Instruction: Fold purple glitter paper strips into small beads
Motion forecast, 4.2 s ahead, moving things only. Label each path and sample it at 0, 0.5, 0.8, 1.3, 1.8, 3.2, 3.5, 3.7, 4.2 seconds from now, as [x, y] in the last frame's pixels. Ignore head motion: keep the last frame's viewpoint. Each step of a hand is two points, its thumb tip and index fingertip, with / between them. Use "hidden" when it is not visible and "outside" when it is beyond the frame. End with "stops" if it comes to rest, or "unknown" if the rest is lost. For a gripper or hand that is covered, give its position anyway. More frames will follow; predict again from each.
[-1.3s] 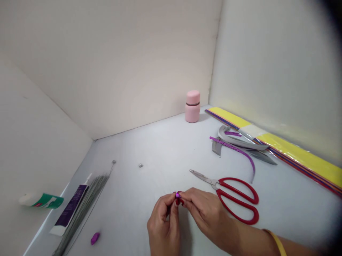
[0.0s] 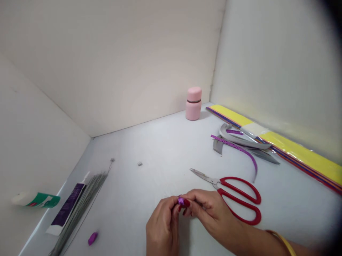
left hand: [175, 205]/[184, 203] [177, 205]/[183, 202] [177, 205]/[181, 202] [179, 209]/[181, 205] [178, 206]/[180, 200] [177, 204]/[180, 200] [175, 205]/[180, 201] [174, 204]/[178, 199] [177, 202]/[179, 195]
right hand: [185, 202]/[181, 210] [186, 201]/[176, 202] [186, 201]/[179, 202] [187, 205]/[178, 205] [187, 201]/[179, 203] [187, 202]/[177, 201] [185, 202]/[177, 201] [182, 195]/[179, 201] [181, 195]/[179, 204]

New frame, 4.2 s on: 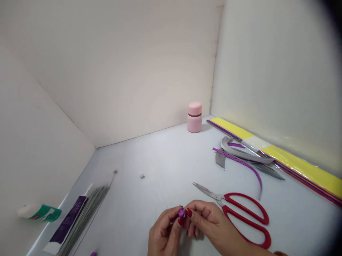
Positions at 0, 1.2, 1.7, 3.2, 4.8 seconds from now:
small purple paper bead: [182, 213] [137, 190] [138, 192] [134, 183] [136, 182]
left hand: [181, 218]/[183, 211] [137, 190]/[139, 186] [135, 196]/[137, 187] [133, 184]/[131, 176] unknown
right hand: [184, 211]/[182, 221] [183, 212]/[183, 224] [184, 215]/[183, 227] [184, 219]/[185, 232] [192, 209]/[191, 212]

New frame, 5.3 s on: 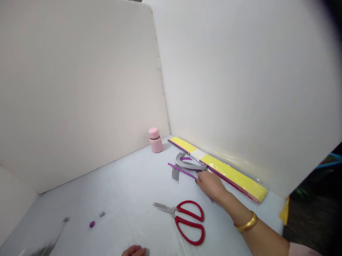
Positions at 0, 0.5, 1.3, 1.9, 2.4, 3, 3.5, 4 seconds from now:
purple glitter paper strip: [190, 175] [169, 225] [120, 234] [129, 235] [149, 204] [165, 180] [144, 219] [139, 234]
purple glitter paper strip: [190, 175] [170, 225] [156, 201] [168, 189] [199, 156] [178, 172] [161, 185] [161, 185]
right hand: [193, 180]/[192, 176] [148, 238]/[154, 247] [153, 208]/[155, 214] [175, 179]/[175, 181] [203, 157]/[198, 159] [183, 167]/[184, 176] [166, 197]/[165, 200] [129, 241]/[129, 254]

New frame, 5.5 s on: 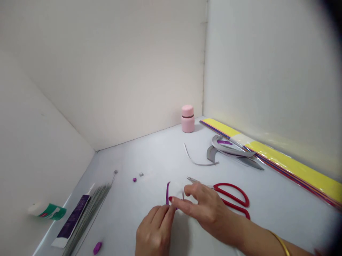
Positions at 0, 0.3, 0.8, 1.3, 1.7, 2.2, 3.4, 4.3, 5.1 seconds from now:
purple glitter paper strip: [168, 191] [167, 190] [156, 203] [176, 203] [177, 202] [179, 205] [175, 211] [177, 209] [179, 207]
left hand: [167, 215]/[175, 207] [140, 202]/[145, 194] [170, 215]/[176, 203] [169, 212]/[173, 208] [171, 211]/[176, 208] [182, 210]/[182, 210] [173, 204]/[173, 216] [180, 209]/[179, 223] [183, 213]/[182, 213]
right hand: [190, 199]/[175, 199] [190, 185]/[194, 193] [183, 204]/[187, 211] [188, 198]/[182, 201] [183, 201]/[181, 206] [180, 204]/[183, 207] [177, 211]/[181, 220] [180, 211]/[182, 222] [182, 206]/[183, 216]

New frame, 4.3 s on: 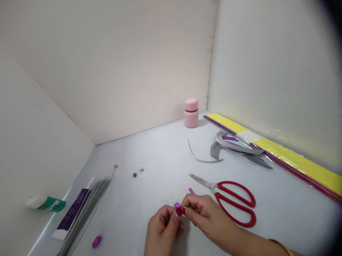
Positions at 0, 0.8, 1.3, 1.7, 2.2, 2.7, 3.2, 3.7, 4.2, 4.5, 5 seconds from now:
purple glitter paper strip: [178, 208] [181, 205] [177, 207] [179, 209] [181, 205] [176, 217] [178, 214] [178, 209] [189, 227] [198, 210] [184, 191]
left hand: [181, 207]/[180, 222] [185, 212]/[184, 211] [181, 208]/[181, 216] [177, 205]/[177, 216] [172, 203]/[171, 212] [173, 203]/[172, 212] [174, 205]/[174, 208] [177, 213]/[179, 214] [187, 220]/[189, 230] [202, 231]/[195, 241] [190, 216]/[191, 229]
right hand: [181, 210]/[183, 221] [184, 205]/[184, 215] [182, 208]/[182, 216] [183, 207]/[180, 208] [192, 196]/[189, 201] [179, 224]/[183, 244] [183, 222]/[184, 239] [178, 213]/[183, 226] [181, 203]/[186, 208] [201, 164]/[202, 169] [182, 202]/[189, 212]

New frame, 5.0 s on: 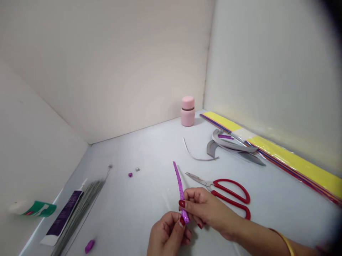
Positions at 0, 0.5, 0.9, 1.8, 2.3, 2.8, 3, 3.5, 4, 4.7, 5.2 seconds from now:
purple glitter paper strip: [181, 191] [184, 184] [181, 190] [184, 188] [174, 186] [177, 186] [178, 183] [180, 182] [181, 183] [168, 190] [161, 190]
left hand: [187, 216]/[188, 229] [186, 216]/[192, 228] [185, 214]/[191, 232] [183, 214]/[186, 230] [183, 213]/[184, 214] [184, 213]/[186, 215] [183, 213]/[184, 214] [179, 213]/[181, 225] [179, 213]/[181, 224] [179, 211]/[182, 223] [177, 208]/[178, 217]
right hand: [178, 202]/[186, 212] [179, 197]/[186, 207] [179, 198]/[188, 208] [181, 196]/[188, 208] [177, 206]/[183, 214] [178, 202]/[184, 212] [180, 199]/[185, 208] [180, 199]/[185, 207] [180, 196]/[185, 206] [177, 211]/[180, 213] [180, 217]/[174, 208]

